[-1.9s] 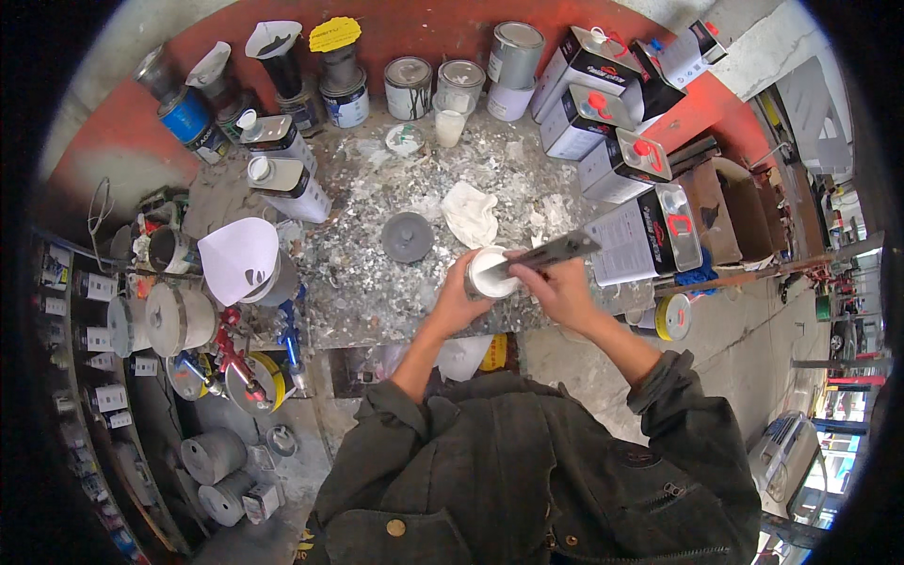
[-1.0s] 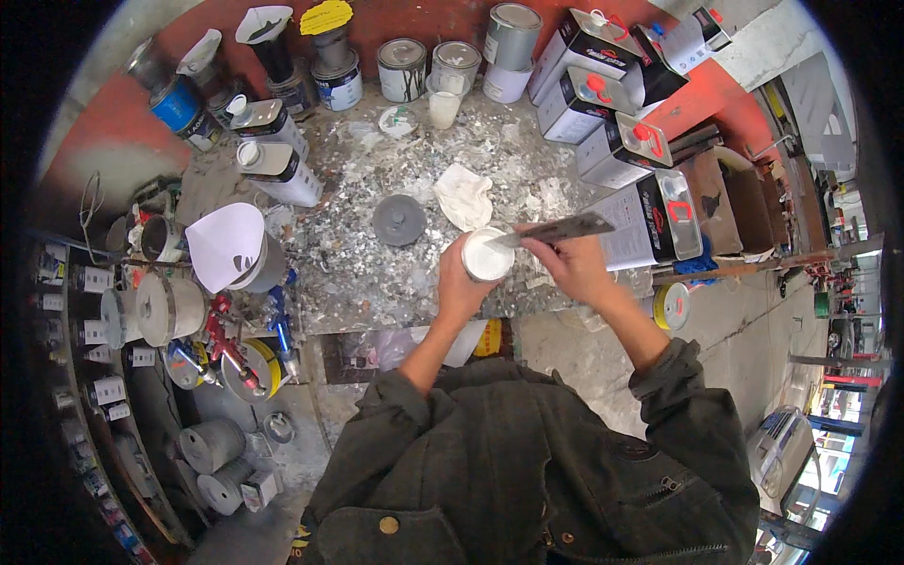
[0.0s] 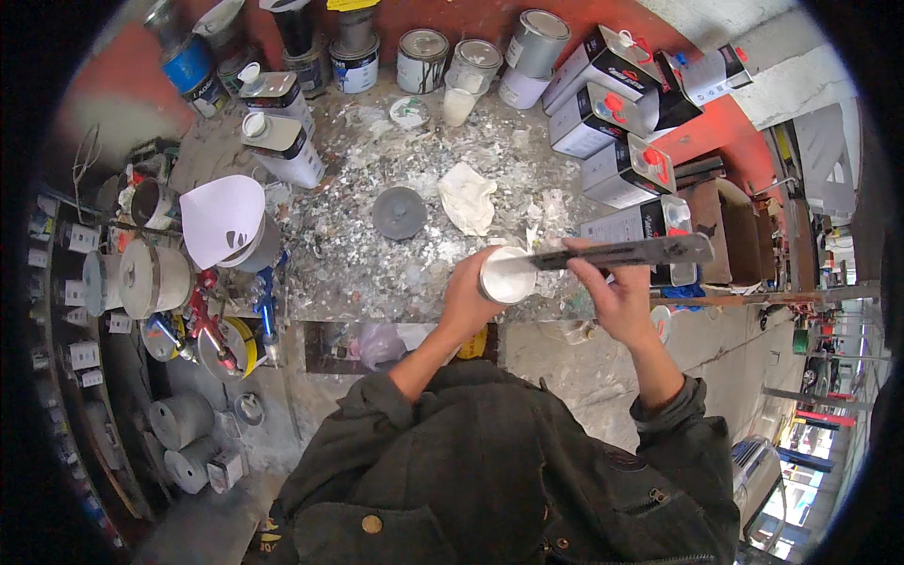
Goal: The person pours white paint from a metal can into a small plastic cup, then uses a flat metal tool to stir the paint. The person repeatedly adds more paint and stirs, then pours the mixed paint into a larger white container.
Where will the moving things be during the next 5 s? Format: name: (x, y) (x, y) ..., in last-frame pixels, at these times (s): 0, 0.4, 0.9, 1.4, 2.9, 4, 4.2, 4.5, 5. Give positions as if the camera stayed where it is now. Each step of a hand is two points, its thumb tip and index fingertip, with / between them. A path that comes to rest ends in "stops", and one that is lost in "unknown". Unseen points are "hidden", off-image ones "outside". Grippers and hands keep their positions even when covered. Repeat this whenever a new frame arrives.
plastic cup of white paint: (507, 275) (501, 259) (498, 249) (494, 249) (482, 231) (518, 222) (520, 239) (509, 234) (481, 233)
flat metal stirring stick: (605, 256) (591, 256) (583, 242) (577, 221) (619, 157) (688, 163) (575, 144) (495, 132) (454, 134)
left hand: (509, 299)/(497, 248) (505, 282)/(489, 233) (508, 280)/(490, 224) (504, 278)/(484, 222) (478, 281)/(497, 203) (527, 262)/(514, 195) (525, 275)/(517, 209) (517, 269)/(501, 212) (494, 265)/(472, 215)
right hand: (571, 267)/(565, 248) (550, 268)/(547, 245) (543, 261)/(540, 245) (544, 244)/(546, 236) (562, 213)/(583, 217) (665, 170)/(660, 176) (565, 196)/(573, 182) (671, 268)/(705, 266) (619, 262)/(668, 274)

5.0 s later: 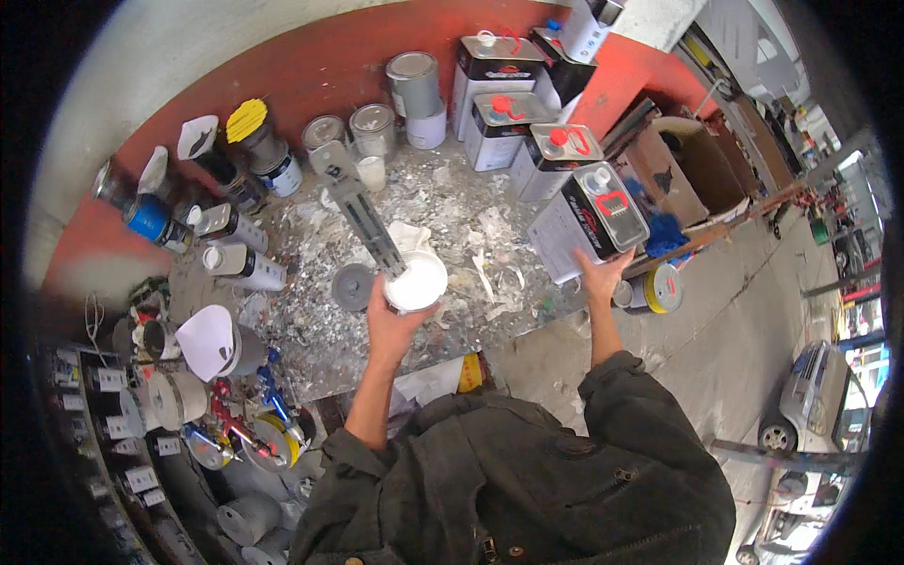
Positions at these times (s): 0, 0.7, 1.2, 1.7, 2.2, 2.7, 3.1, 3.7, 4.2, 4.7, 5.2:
plastic cup of white paint: (415, 282) (427, 274) (437, 274) (437, 273) (434, 272) (419, 275) (414, 278) (425, 289) (433, 283) (425, 275) (424, 271)
flat metal stirring stick: (359, 209) (393, 198) (419, 195) (422, 186) (412, 187) (376, 191) (364, 195) (388, 189) (435, 171) (454, 221) (458, 158)
rectangular metal can with red handle and open spout: (588, 222) (553, 258) (549, 257) (550, 250) (538, 248) (590, 227) (592, 239) stops
left hand: (436, 305)/(404, 270) (445, 298)/(408, 261) (451, 297)/(414, 259) (452, 298)/(413, 257) (452, 297)/(412, 258) (442, 299)/(402, 260) (434, 300)/(397, 267) (444, 316)/(406, 266) (449, 315)/(413, 263) (444, 302)/(407, 255) (444, 300)/(403, 250)
right hand: (576, 250)/(633, 239) (581, 309)/(601, 235) (578, 299)/(556, 236) (574, 295)/(545, 239) (578, 297)/(577, 217) (584, 252)/(641, 218) (587, 270)/(636, 259) (445, 239)/(446, 193) (426, 234)/(441, 218) (437, 269)/(443, 257) (434, 219)/(466, 215)

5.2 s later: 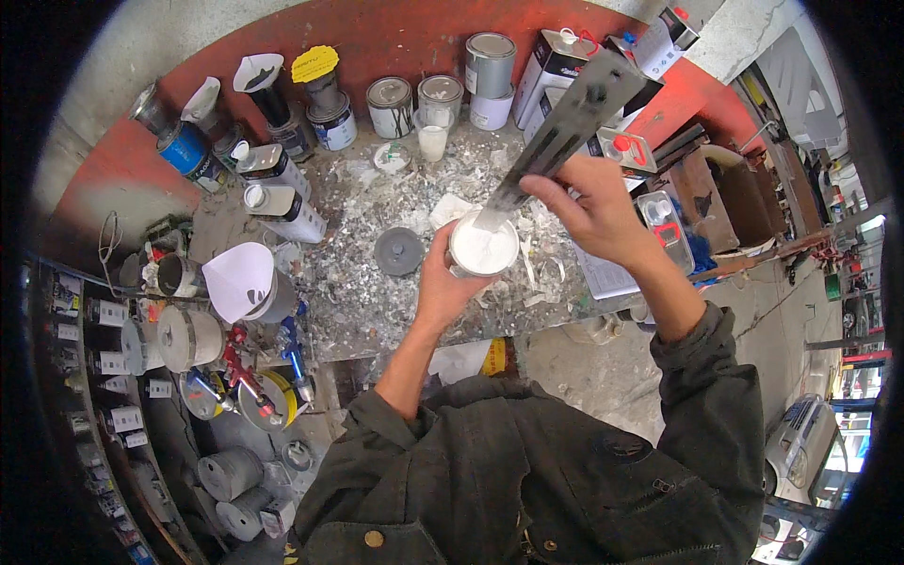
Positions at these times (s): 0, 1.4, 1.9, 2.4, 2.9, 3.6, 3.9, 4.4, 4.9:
plastic cup of white paint: (483, 244) (484, 241) (483, 240) (481, 237) (482, 236) (483, 235) (482, 233) (458, 230) (238, 225)
flat metal stirring stick: (558, 138) (585, 134) (554, 178) (553, 162) (575, 129) (571, 132) (552, 149) (546, 126) (190, 100)
left hand: (498, 277)/(465, 220) (497, 274)/(464, 218) (499, 273)/(465, 217) (497, 270)/(462, 214) (497, 267)/(463, 215) (498, 266)/(463, 214) (498, 266)/(461, 214) (478, 269)/(435, 208) (266, 270)/(230, 195)
right hand: (525, 191)/(553, 193) (549, 180)/(549, 173) (519, 219)/(529, 217) (523, 204)/(522, 193) (540, 173)/(532, 155) (538, 166)/(526, 136) (521, 189)/(511, 163) (525, 146)/(506, 110) unknown

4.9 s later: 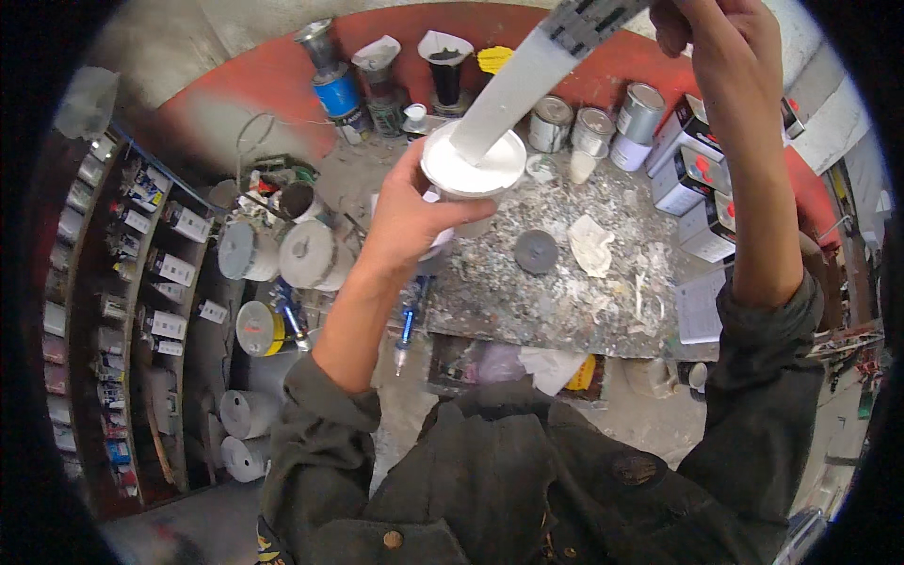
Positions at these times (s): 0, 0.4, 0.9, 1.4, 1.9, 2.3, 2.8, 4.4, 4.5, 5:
plastic cup of white paint: (472, 164) (362, 160) (384, 151) (455, 162) (595, 221) (641, 256) (648, 259) (649, 253) stops
flat metal stirring stick: (554, 45) (409, 39) (370, 69) (441, 60) (668, 140) (736, 163) (749, 200) (758, 197) (757, 184) (744, 201)
left hand: (495, 211)/(462, 137) (383, 197)/(360, 134) (401, 186)/(383, 125) (470, 213)/(450, 138) (609, 265)/(582, 192) (648, 293)/(628, 229) (654, 291)/(637, 235) (653, 286)/(637, 228) stops
right hand: outside outside (356, 59)/(356, 45) outside (651, 171)/(637, 140) (724, 195)/(716, 171) (714, 230)/(712, 200) (724, 224)/(723, 205) (730, 209)/(730, 197) (714, 227)/(711, 206)

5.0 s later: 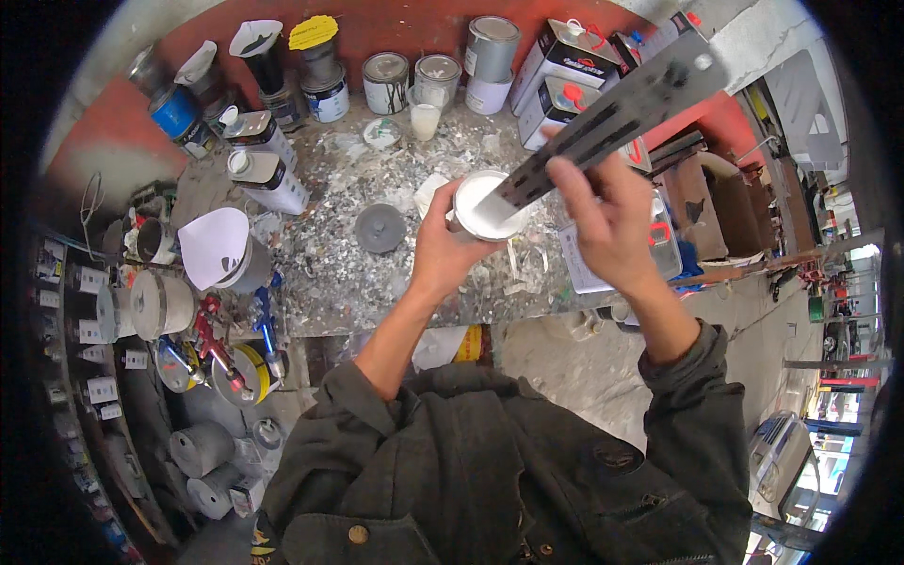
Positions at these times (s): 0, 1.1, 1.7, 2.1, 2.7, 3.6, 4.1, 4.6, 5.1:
plastic cup of white paint: (490, 206) (489, 205) (489, 207) (486, 203) (488, 207) (487, 207) (485, 205) (459, 215) (365, 212)
flat metal stirring stick: (600, 124) (599, 106) (611, 106) (587, 137) (586, 141) (589, 137) (585, 127) (558, 104) (362, 120)
left hand: (504, 243)/(470, 182) (504, 240)/(466, 180) (503, 242)/(467, 182) (505, 240)/(467, 179) (505, 241)/(466, 181) (506, 241)/(467, 181) (501, 241)/(464, 181) (475, 252)/(437, 189) (389, 257)/(344, 184)
right hand: (554, 168)/(547, 140) (557, 146)/(553, 131) (579, 136)/(576, 120) (541, 179)/(537, 160) (545, 178)/(538, 159) (546, 177)/(539, 156) (542, 167)/(539, 149) (545, 123)/(539, 96) (350, 142)/(347, 101)

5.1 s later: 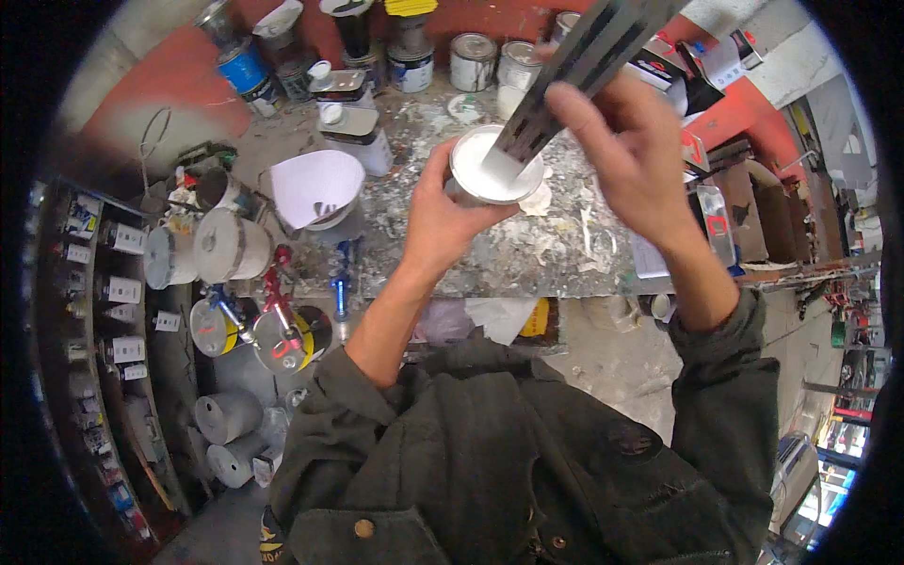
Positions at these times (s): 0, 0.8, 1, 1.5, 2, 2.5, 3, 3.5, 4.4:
plastic cup of white paint: (496, 167) (239, 139) (222, 148) (223, 155) (237, 161) (255, 164) (263, 163) (264, 163) (244, 146)
flat metal stirring stick: (565, 78) (225, 39) (238, 42) (357, 9) (385, 46) (389, 54) stops
left hand: (518, 210)/(474, 139) (265, 169)/(233, 114) (249, 176)/(213, 123) (249, 186)/(216, 135) (260, 200)/(228, 141) (268, 205)/(245, 141) (269, 204)/(251, 140) (263, 203)/(250, 137) (259, 182)/(234, 125)

